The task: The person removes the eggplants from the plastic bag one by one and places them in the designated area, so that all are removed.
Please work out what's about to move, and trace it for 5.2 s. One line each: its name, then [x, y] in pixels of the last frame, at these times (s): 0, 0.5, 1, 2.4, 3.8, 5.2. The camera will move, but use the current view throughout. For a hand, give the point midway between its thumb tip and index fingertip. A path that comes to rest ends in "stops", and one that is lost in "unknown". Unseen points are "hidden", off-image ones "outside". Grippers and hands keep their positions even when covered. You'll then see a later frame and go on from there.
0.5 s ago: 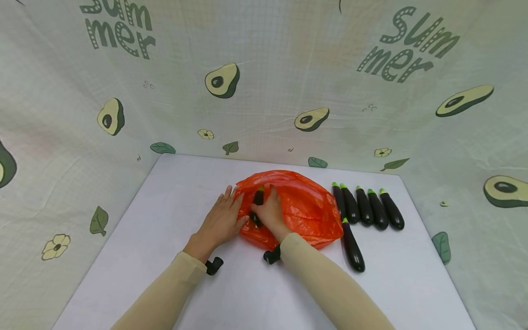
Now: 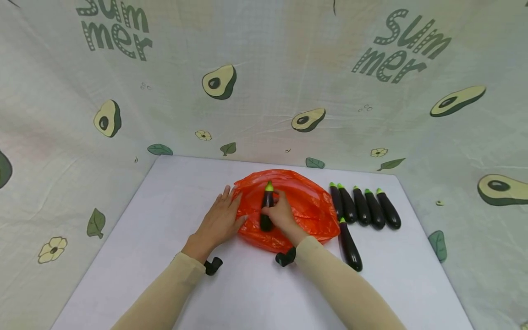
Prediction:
dark eggplant with green stem: [267, 208] [272, 206] [279, 205] [313, 207] [370, 242] hidden
right hand: [269, 200] [275, 198] [282, 196] [318, 198] [374, 233] unknown

